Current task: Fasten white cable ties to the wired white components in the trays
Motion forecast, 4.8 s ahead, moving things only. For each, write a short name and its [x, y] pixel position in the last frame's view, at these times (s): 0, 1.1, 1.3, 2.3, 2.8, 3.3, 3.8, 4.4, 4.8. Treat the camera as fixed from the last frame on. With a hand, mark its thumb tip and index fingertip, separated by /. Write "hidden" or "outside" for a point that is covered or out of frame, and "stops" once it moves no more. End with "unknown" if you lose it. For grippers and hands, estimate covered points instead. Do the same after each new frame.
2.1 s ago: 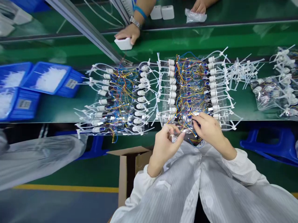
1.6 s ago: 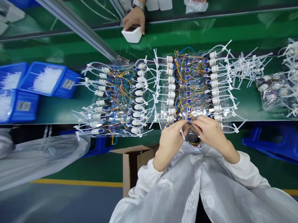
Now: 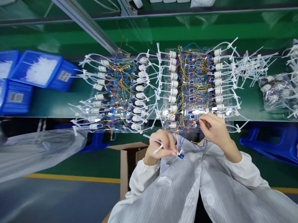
wired white component with tubes and cable tie: [164, 147] [157, 130] [158, 130] [159, 142] [159, 147] [163, 145] [162, 145] [166, 145] [165, 143]
left hand: [179, 157]/[165, 148] [161, 124]/[153, 125] [165, 125]/[155, 124] [170, 136]/[167, 136] [172, 140]/[169, 140] [178, 144]/[172, 138] [171, 138]/[171, 142] [182, 141]/[177, 137] [178, 137]/[173, 133]
right hand: [201, 120]/[197, 123] [188, 119]/[186, 121] [188, 120]/[184, 122] [184, 136]/[186, 143] [174, 132]/[176, 140] [177, 136]/[177, 141] [177, 141]/[180, 137] [180, 146]/[186, 143] [189, 143]/[191, 143]

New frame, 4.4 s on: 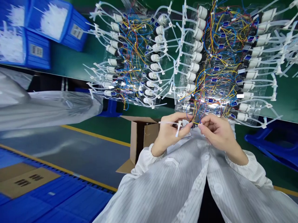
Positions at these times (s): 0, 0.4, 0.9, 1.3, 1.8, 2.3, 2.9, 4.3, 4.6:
wired white component with tubes and cable tie: [180, 125] [178, 123] [175, 123] [175, 124] [179, 128] [167, 128] [160, 127] [185, 121] [181, 121]
left hand: [197, 125]/[192, 120] [194, 120]/[188, 115] [190, 120]/[184, 116] [190, 121]/[187, 116] [194, 129]/[193, 122] [180, 123]/[173, 130] [172, 117]/[170, 119] [196, 116]/[195, 115] [194, 115]/[192, 114]
right hand: [195, 129]/[201, 128] [204, 128]/[206, 128] [225, 124]/[227, 128] [209, 139]/[213, 145] [248, 159]/[249, 157] outside [286, 124]/[290, 129] [244, 112]/[239, 114] [225, 101]/[218, 105]

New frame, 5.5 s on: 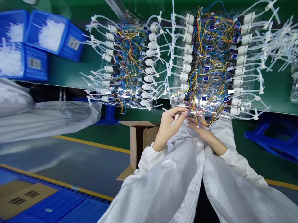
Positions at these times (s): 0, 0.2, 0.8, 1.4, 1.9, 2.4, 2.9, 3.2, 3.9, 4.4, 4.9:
wired white component with tubes and cable tie: [177, 118] [176, 118] [173, 123] [170, 126] [171, 122] [189, 112] [185, 82] [180, 86] [185, 116] [187, 109] [191, 104]
left hand: [190, 112]/[189, 112] [188, 112]/[188, 112] [187, 117]/[184, 119] [183, 119]/[181, 123] [184, 117]/[180, 112] [204, 113]/[209, 107] [201, 80]/[198, 81] [196, 83]/[193, 82] [194, 115]/[193, 108] [199, 103]/[197, 105] [206, 96]/[200, 109]
right hand: [186, 124]/[191, 118] [191, 122]/[190, 123] [203, 128]/[200, 134] [206, 118]/[201, 126] [208, 122]/[202, 122] [212, 123]/[204, 121] [207, 134]/[195, 135] [208, 136]/[197, 138] [213, 126]/[203, 127] [232, 116]/[226, 115] [226, 111]/[222, 115]

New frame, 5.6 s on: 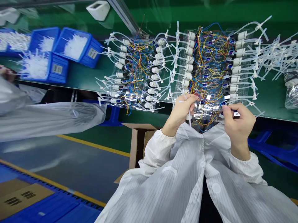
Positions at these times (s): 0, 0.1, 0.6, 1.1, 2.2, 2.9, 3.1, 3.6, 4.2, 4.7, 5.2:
wired white component with tubes and cable tie: [189, 113] [188, 112] [190, 117] [191, 114] [196, 104] [185, 111] [180, 113] [182, 113] [181, 112] [184, 113] [188, 113]
left hand: [202, 93]/[197, 100] [200, 91]/[194, 100] [204, 94]/[195, 105] [210, 109]/[199, 110] [207, 99]/[204, 103] [194, 107]/[192, 112] [189, 106]/[187, 112] [192, 108]/[189, 113] [188, 107]/[185, 114] [193, 109]/[190, 114] [197, 110]/[195, 114]
right hand: [224, 107]/[223, 112] [227, 106]/[226, 112] [226, 108]/[225, 114] [235, 104]/[233, 111] [236, 105]/[233, 113] [210, 118]/[210, 126] [205, 120]/[206, 127] [213, 105]/[207, 100] [230, 102]/[225, 97] [231, 96]/[231, 95] [233, 96]/[231, 94]

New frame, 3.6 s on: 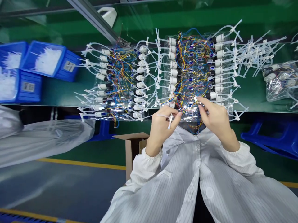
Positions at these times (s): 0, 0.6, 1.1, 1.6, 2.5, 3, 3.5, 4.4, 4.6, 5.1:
wired white component with tubes and cable tie: [171, 118] [170, 118] [173, 118] [176, 118] [182, 117] stops
wired white component with tubes and cable tie: [213, 95] [213, 95] [214, 95] [216, 95] [222, 96] stops
left hand: [180, 113]/[178, 118] [176, 112]/[174, 119] [181, 114]/[179, 119] [185, 114]/[184, 118] [190, 113]/[194, 112] [188, 115]/[189, 110] [195, 116]/[191, 114] [195, 113]/[194, 112] [194, 112]/[193, 111] [194, 111]/[193, 110]
right hand: [201, 107]/[194, 102] [216, 102]/[211, 98] [217, 96]/[217, 94] [219, 96]/[218, 93] [213, 107]/[213, 107] [201, 112]/[201, 116] [202, 107]/[203, 111] [199, 107]/[199, 108] [201, 105]/[202, 108] [200, 105]/[202, 110]

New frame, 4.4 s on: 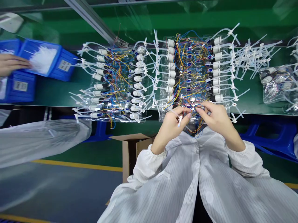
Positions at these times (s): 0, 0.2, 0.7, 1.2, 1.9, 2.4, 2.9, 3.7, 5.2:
wired white component with tubes and cable tie: [181, 118] [180, 118] [179, 118] [173, 122] [171, 128] [169, 127] [172, 136] [191, 146] [192, 143]
left hand: [192, 115]/[192, 114] [192, 114]/[191, 113] [191, 113]/[191, 111] [185, 116]/[182, 115] [183, 121]/[178, 123] unknown
right hand: [196, 109]/[196, 110] [199, 107]/[199, 110] [198, 107]/[200, 112] [197, 130]/[196, 122] [212, 122]/[209, 117] [193, 140]/[184, 138] [192, 141]/[185, 137] [187, 150]/[188, 148] [187, 148]/[189, 146]

